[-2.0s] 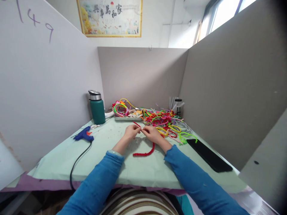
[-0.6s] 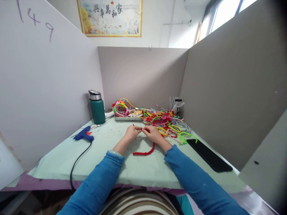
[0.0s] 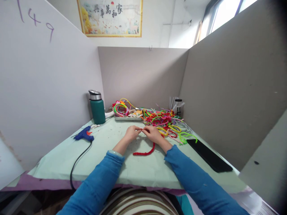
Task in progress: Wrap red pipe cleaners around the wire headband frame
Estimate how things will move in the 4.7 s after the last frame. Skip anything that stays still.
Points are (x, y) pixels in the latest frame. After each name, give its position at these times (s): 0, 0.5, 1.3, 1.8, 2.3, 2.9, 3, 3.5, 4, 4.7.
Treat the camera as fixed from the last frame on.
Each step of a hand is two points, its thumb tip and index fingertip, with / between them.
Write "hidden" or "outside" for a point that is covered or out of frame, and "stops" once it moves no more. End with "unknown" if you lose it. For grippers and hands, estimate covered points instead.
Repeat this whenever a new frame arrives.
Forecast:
red pipe cleaner: (140, 130) (140, 130) (141, 130) (141, 130) (141, 131) (141, 131) (141, 131) (140, 131) (139, 136) (139, 135)

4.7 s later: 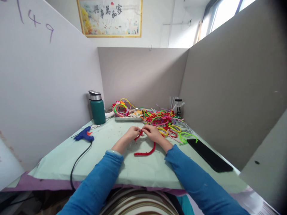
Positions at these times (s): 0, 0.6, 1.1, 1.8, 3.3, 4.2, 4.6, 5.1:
red pipe cleaner: (139, 135) (139, 131) (140, 125) (139, 125) (140, 128) (142, 129) (142, 131) (143, 132)
left hand: (142, 133)/(143, 133) (144, 132)/(143, 133) (144, 129)/(142, 133) stops

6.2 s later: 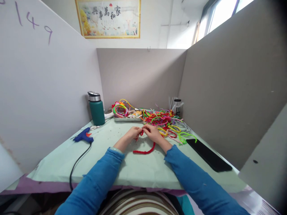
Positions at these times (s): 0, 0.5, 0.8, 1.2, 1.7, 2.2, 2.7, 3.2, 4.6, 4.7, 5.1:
red pipe cleaner: (142, 133) (143, 133) (142, 132) (142, 126) (140, 126) (141, 128) (142, 127) (142, 129) (143, 132) stops
left hand: (144, 129)/(141, 134) (142, 134)/(143, 133) (143, 132)/(143, 134) (144, 129)/(143, 133) (143, 127)/(143, 133) (143, 128)/(143, 134) (143, 128)/(143, 128) (142, 130)/(144, 129) (144, 133)/(143, 135) stops

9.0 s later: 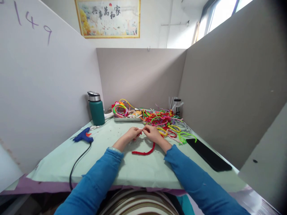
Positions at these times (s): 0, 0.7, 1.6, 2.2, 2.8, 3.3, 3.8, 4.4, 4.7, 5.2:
left hand: (144, 130)/(140, 135) (141, 135)/(142, 135) (142, 131)/(142, 132) (141, 129)/(140, 133) (141, 129)/(141, 129) (140, 130)/(142, 128) (141, 131)/(142, 130) (141, 130)/(142, 131) (142, 130)/(141, 133) (142, 130)/(139, 134)

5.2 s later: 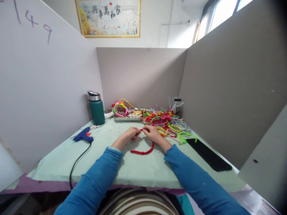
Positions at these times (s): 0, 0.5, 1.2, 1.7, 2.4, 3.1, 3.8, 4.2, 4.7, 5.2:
right hand: (144, 130)/(142, 131) (144, 131)/(142, 132) (145, 130)/(143, 131) (144, 131)/(142, 133) (144, 131)/(143, 133) (144, 132)/(142, 134) (144, 133)/(142, 134) (144, 133)/(142, 134) (155, 122)/(154, 124) (156, 128)/(156, 129)

